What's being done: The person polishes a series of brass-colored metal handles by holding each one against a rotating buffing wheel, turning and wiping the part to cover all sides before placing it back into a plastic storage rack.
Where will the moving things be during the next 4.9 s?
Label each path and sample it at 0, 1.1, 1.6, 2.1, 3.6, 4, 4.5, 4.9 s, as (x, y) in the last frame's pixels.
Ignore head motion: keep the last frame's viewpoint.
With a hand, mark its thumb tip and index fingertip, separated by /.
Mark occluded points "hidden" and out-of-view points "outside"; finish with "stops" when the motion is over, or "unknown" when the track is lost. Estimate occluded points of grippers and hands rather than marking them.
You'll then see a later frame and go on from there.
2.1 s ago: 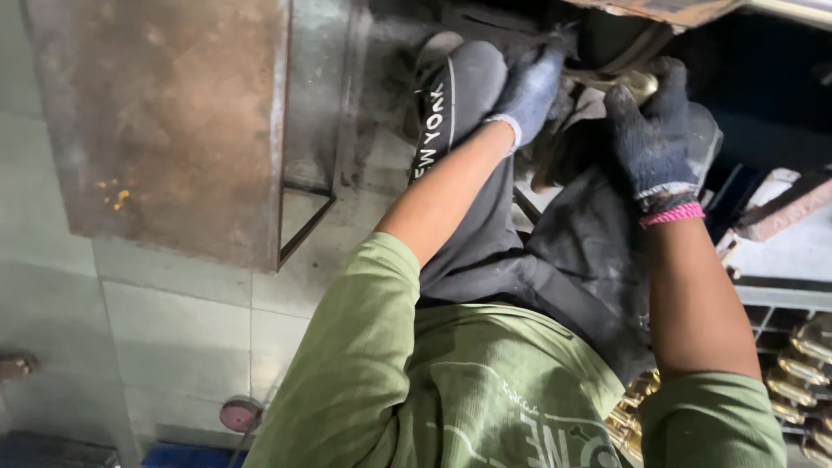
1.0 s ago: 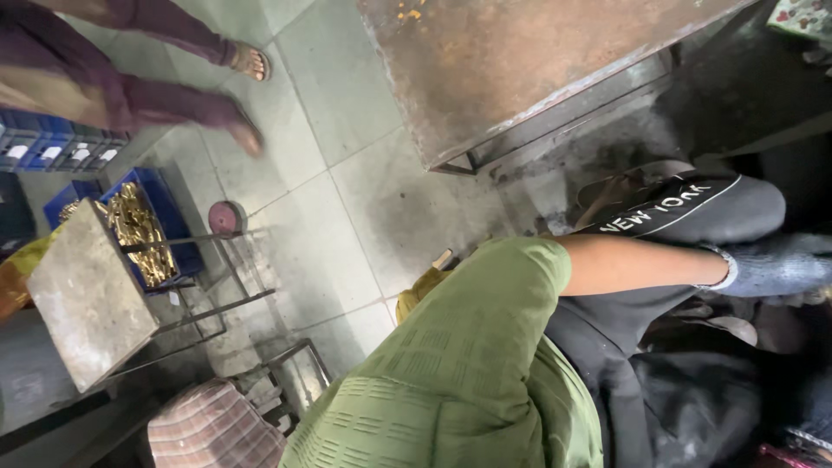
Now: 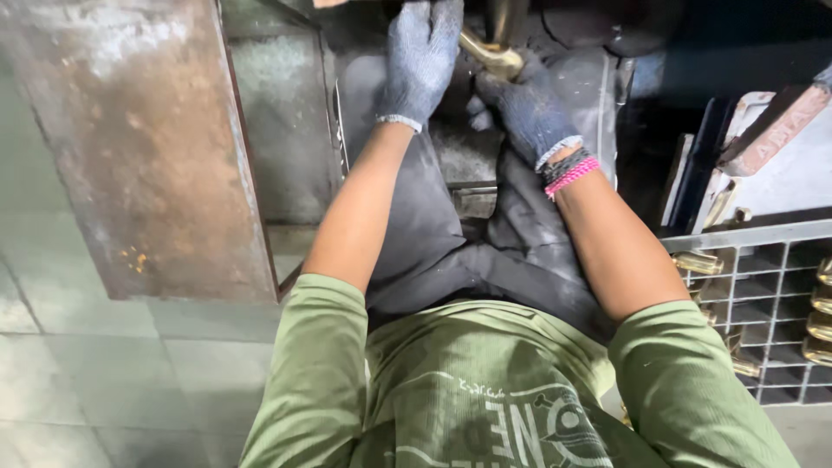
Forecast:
brass faucet handle: (489, 55) (492, 110) (555, 244) (561, 252) (493, 52) (488, 50) (481, 42) (545, 224)
left hand: (454, 5)/(448, 16) (438, 47)/(455, 56) (572, 244)/(590, 210) (586, 244)/(614, 214) (462, 37)/(464, 10) (446, 35)/(448, 15) (455, 4)/(453, 31) (603, 315)/(560, 269)
right hand: (480, 79)/(486, 58) (501, 151)/(511, 116) (508, 251)/(535, 219) (515, 263)/(555, 222) (492, 76)/(495, 68) (493, 73)/(497, 65) (498, 73)/(497, 85) (510, 187)/(500, 139)

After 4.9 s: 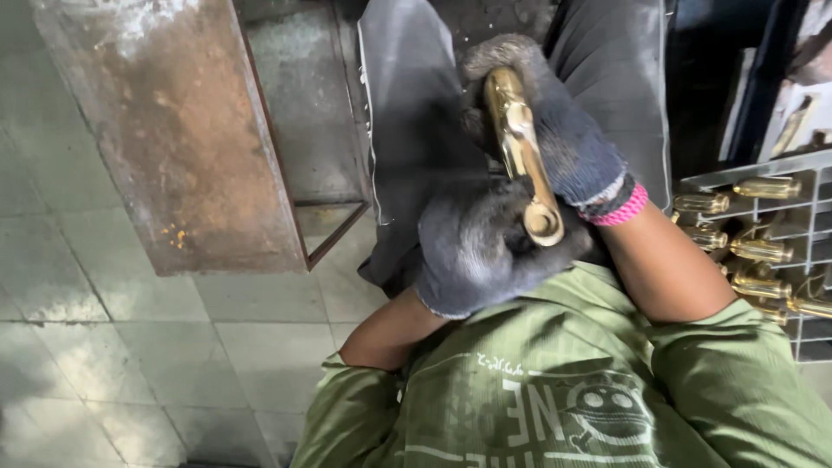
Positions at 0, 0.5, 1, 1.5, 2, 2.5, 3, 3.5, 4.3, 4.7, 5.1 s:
brass faucet handle: (523, 149) (534, 162) (521, 48) (489, 24) (487, 12) (491, 9) outside (491, 3) (501, 3) outside (486, 118)
left hand: (584, 236)/(535, 189) (592, 268)/(540, 204) (429, 53)/(439, 44) (451, 30)/outside outside/(436, 13) outside/(451, 10) outside outside outside (461, 1)/(476, 4) (454, 19)/(484, 19)
right hand: (488, 118)/(478, 72) (513, 142)/(504, 83) (548, 78)/(572, 31) (498, 37)/(523, 6) (505, 28)/outside (499, 13)/outside (490, 2)/outside (493, 19)/outside (495, 18)/outside (487, 8)/outside (463, 194)/(497, 134)

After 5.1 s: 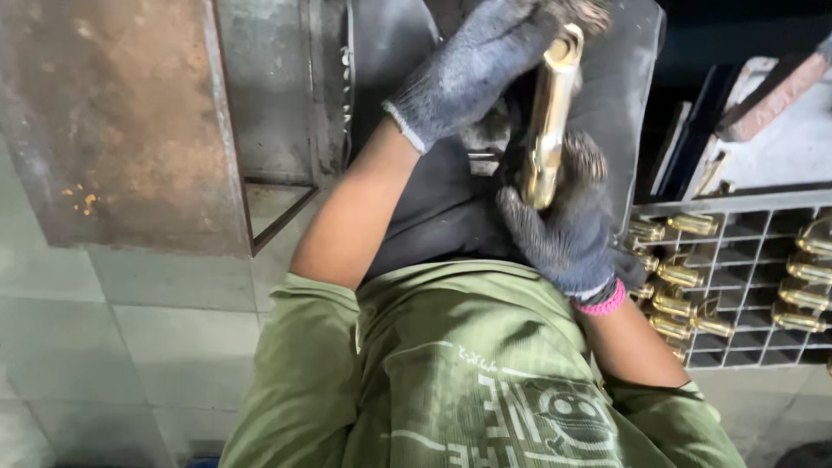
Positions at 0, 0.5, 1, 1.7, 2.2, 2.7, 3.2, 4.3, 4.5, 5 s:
brass faucet handle: (551, 117) (673, 180) (622, 127) (539, 15) (534, 43) (525, 62) (525, 19) (533, 34) (532, 38) (577, 73)
left hand: (543, 11)/(569, 18) (711, 94)/(732, 85) (563, 188)/(566, 158) (514, 17)/(525, 34) (499, 23)/(512, 37) (498, 27)/(506, 41) outside/(508, 7) outside/(509, 25) outside/(516, 20) (547, 10)/(584, 20)
right hand: (506, 191)/(561, 134) (600, 256)/(695, 201) (585, 162)/(594, 117) (538, 32)/outside (520, 61)/(525, 38) (525, 26)/(514, 40) (513, 49)/(540, 2) (520, 37)/(515, 49) (527, 36)/(516, 46) (613, 117)/(605, 117)

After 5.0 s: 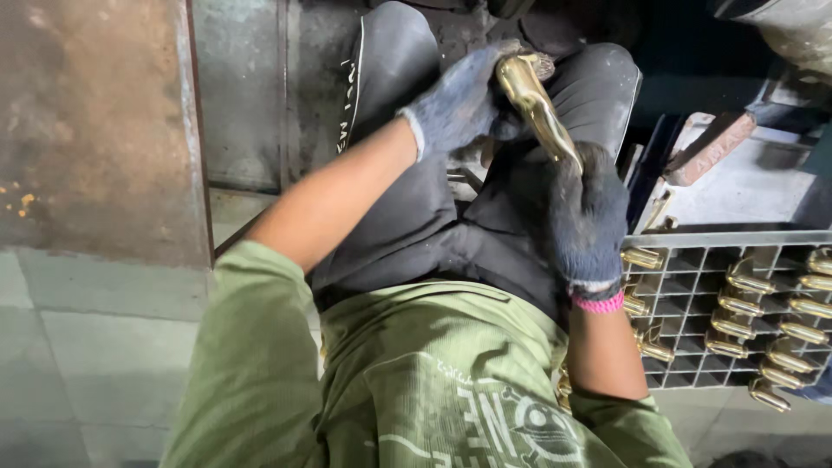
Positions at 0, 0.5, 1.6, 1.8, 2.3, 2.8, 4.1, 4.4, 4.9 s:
brass faucet handle: (538, 109) (525, 52) (512, 40) (528, 48) (528, 46) (527, 38) (521, 43) (512, 38) (493, 15)
left hand: (514, 41)/(547, 56) (499, 61)/(486, 44) (506, 25)/(534, 17) (494, 26)/(522, 17) (500, 21)/(526, 31) (494, 19)/(509, 33) outside/(497, 38) outside/(489, 27) (464, 10)/(478, 27)
right hand: (570, 160)/(563, 157) (541, 57)/(551, 56) (534, 39)/(542, 54) (542, 53)/(532, 78) (542, 52)/(528, 75) (548, 41)/(537, 64) (547, 51)/(533, 53) (534, 36)/(522, 42) (511, 15)/(504, 21)

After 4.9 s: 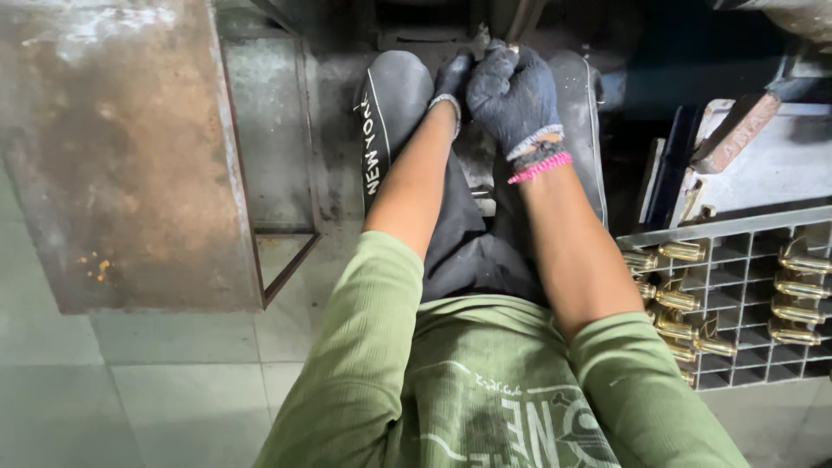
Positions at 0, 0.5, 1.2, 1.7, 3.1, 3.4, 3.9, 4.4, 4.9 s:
brass faucet handle: (494, 47) (579, 172) (623, 230) (608, 218) (533, 97) (597, 187) (813, 359) (771, 384) (768, 343)
left hand: (469, 43)/(484, 56) (551, 110)/(558, 84) (597, 178)/(624, 154) (602, 157)/(624, 153) (478, 73)/(495, 80) (450, 131)/(455, 111) (489, 75)/(491, 88) (530, 79)/(528, 86) (520, 86)/(519, 92)
right hand: (508, 50)/(502, 56) (581, 232)/(564, 244) (625, 297)/(601, 312) (589, 293)/(568, 297) (579, 114)/(571, 135) (676, 199)/(666, 205) outside (776, 402)/(780, 372) (767, 355)/(775, 337)

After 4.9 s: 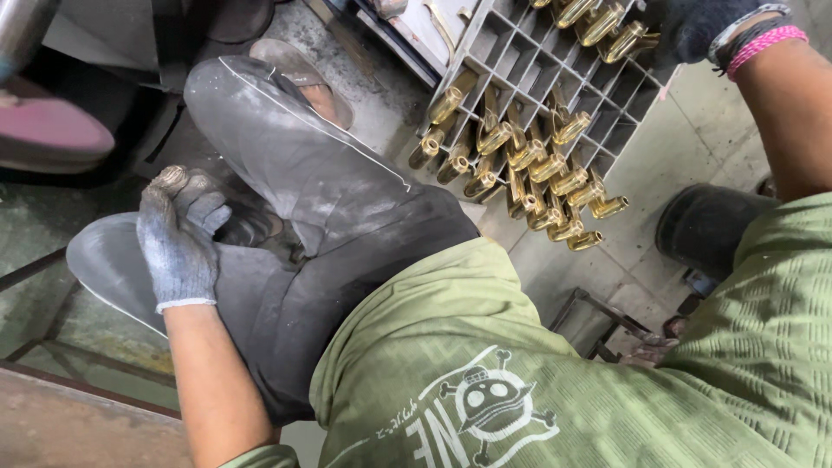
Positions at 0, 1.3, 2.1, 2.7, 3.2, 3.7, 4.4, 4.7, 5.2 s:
brass faucet handle: (568, 125) (568, 125) (568, 125) (568, 125) (573, 92) (347, 183) (90, 234) (117, 176) (123, 159)
reddish polishing compound bar: (389, 7) outside (234, 60) outside stops
left hand: (151, 189)/(175, 177) (154, 263)/(169, 228) (151, 227)/(174, 194) (141, 210)/(167, 180) (138, 198)/(172, 180) (275, 232)/(264, 201) (105, 214)/(112, 197) (139, 157)/(154, 159) (150, 140)/(159, 149)
right hand: (654, 57)/(648, 30) outside (240, 76)/(246, 52) outside (557, 91)/(574, 80) (396, 185)/(382, 152) (143, 220)/(117, 185) (144, 169)/(113, 131) (136, 160)/(109, 119)

